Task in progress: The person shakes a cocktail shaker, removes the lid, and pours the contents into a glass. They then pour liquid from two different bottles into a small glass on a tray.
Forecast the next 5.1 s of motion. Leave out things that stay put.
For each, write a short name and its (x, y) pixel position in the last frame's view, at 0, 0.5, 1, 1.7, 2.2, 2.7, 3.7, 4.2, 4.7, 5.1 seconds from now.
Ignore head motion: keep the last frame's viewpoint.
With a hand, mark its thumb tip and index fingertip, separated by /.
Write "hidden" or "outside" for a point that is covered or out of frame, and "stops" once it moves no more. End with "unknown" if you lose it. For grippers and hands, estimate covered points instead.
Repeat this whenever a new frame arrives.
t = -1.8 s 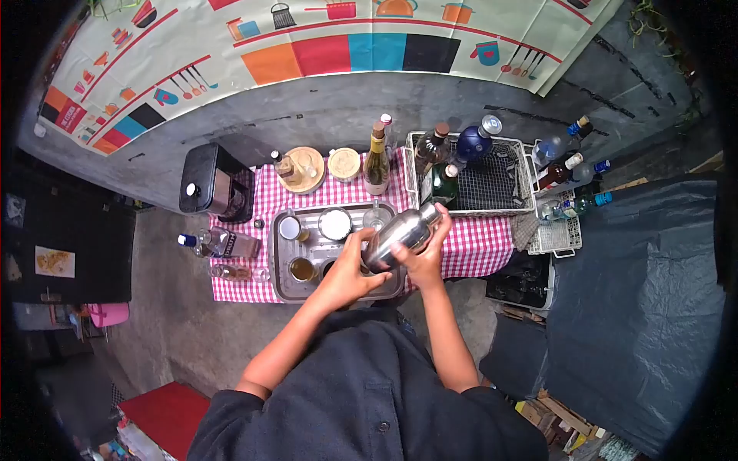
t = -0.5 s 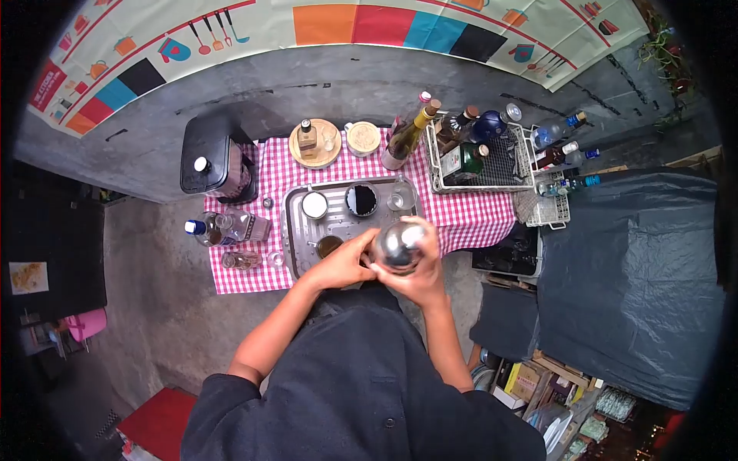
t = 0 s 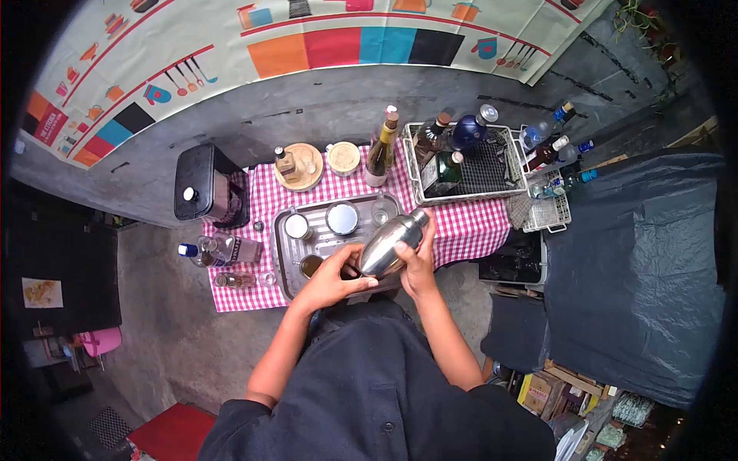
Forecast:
stainless steel cocktail shaker: (387, 247) (407, 250) (394, 249) (328, 272) (307, 269) (298, 274) (336, 255) (388, 246) (417, 253) (428, 259)
small steel shaker cap: (420, 218) (430, 222) (413, 231) (345, 258) (339, 247) (326, 252) (363, 232) (411, 221) (437, 228) (442, 243)
left hand: (374, 286)/(366, 248) (394, 285)/(382, 261) (385, 288)/(379, 257) (319, 301)/(322, 268) (292, 301)/(285, 267) (281, 309)/(281, 272) (323, 301)/(316, 258) (386, 285)/(368, 245) (414, 291)/(393, 255) (426, 291)/(412, 255)
right hand: (399, 243)/(422, 211) (408, 252)/(429, 214) (381, 274)/(411, 223) (306, 291)/(335, 256) (307, 271)/(350, 239) (288, 278)/(331, 244) (325, 268)/(365, 225) (384, 262)/(413, 212) (421, 259)/(442, 219) (421, 282)/(448, 233)

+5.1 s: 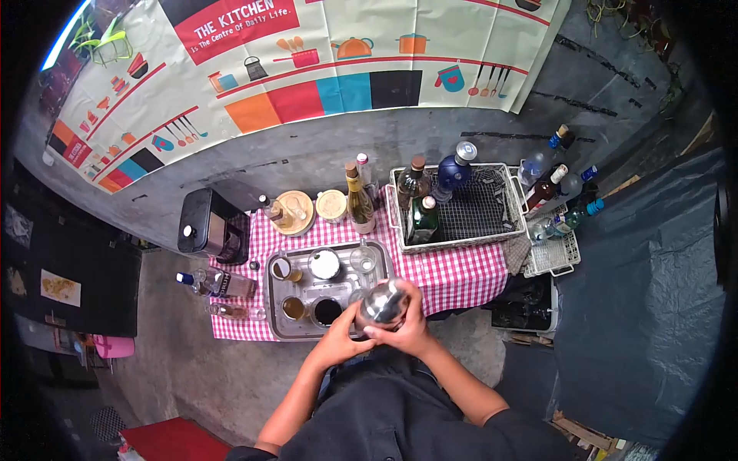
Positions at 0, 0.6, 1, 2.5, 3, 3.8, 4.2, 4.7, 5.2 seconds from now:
stainless steel cocktail shaker: (379, 309) (389, 300) (333, 307) (251, 302) (252, 314) (295, 312) (335, 301) (375, 321) (379, 321)
small steel shaker cap: (395, 293) (407, 283) (335, 298) (257, 284) hidden hidden (352, 272) (402, 269) (441, 266)
left hand: (378, 341)/(370, 303) (383, 342)/(372, 297) (351, 336)/(334, 288) (262, 327)/(251, 279) (259, 347)/(270, 294) (303, 349)/(314, 284) (344, 323)/(323, 272) (383, 360)/(378, 285) (387, 352)/(377, 296)
right hand: (367, 332)/(395, 284) (375, 315)/(414, 273) (332, 336)/(325, 274) (240, 282)/(252, 276) (248, 288)/(259, 297) (283, 283)/(302, 287) (337, 272)/(349, 269) (379, 299)/(394, 291) (431, 273)/(438, 254)

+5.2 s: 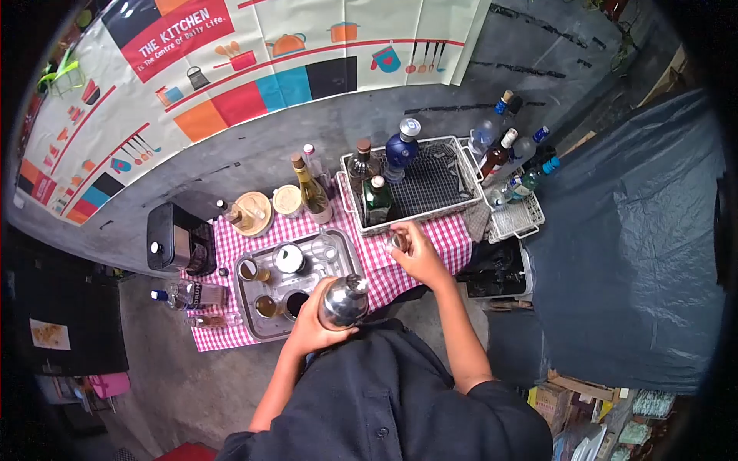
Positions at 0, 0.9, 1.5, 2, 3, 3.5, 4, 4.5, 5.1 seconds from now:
stainless steel cocktail shaker: (344, 303) (290, 306) (284, 299) (288, 298) (297, 293) (306, 285) (316, 296) (337, 308) (342, 307)
small steel shaker cap: (398, 241) (377, 251) (353, 255) (345, 259) (391, 246) stops
left hand: (357, 333)/(337, 278) (312, 329)/(276, 290) (304, 325)/(271, 283) (308, 322)/(274, 283) (320, 316)/(284, 280) (327, 313)/(292, 270) (299, 332)/(301, 294) (265, 327)/(258, 290) (269, 321)/(263, 292)
right hand: (388, 250)/(393, 230) (388, 251)/(391, 234) (359, 269)/(357, 248) (356, 262)/(355, 242) (387, 252)/(393, 237) (314, 318)/(319, 255) (303, 312)/(324, 273) (333, 321)/(330, 285) (338, 319)/(333, 283)

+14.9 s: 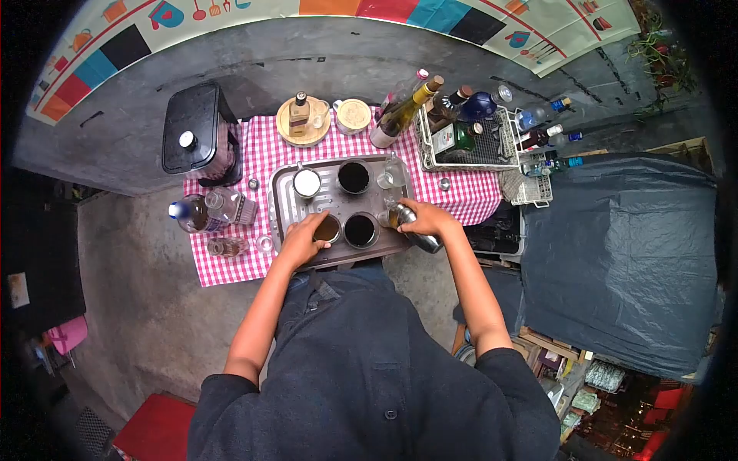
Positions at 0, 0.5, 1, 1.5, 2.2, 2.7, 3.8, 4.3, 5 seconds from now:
stainless steel cocktail shaker: (417, 228) (415, 227) (413, 226) (412, 226) (409, 223) (407, 220) (438, 222) (433, 205) (457, 201)
left hand: (327, 246)/(327, 211) (327, 246)/(326, 211) (327, 247)/(327, 210) (329, 247)/(328, 211) (328, 246)/(328, 210) (328, 246)/(328, 210) (361, 240)/(349, 191) (449, 231)/(422, 188) (472, 223)/(445, 186)
right hand: (400, 231)/(400, 200) (398, 228)/(400, 200) (395, 227)/(400, 197) (394, 229)/(399, 194) (390, 227)/(397, 200) (391, 229)/(394, 202) (426, 239)/(444, 205) (459, 200)/(452, 178) (443, 196)/(443, 183)

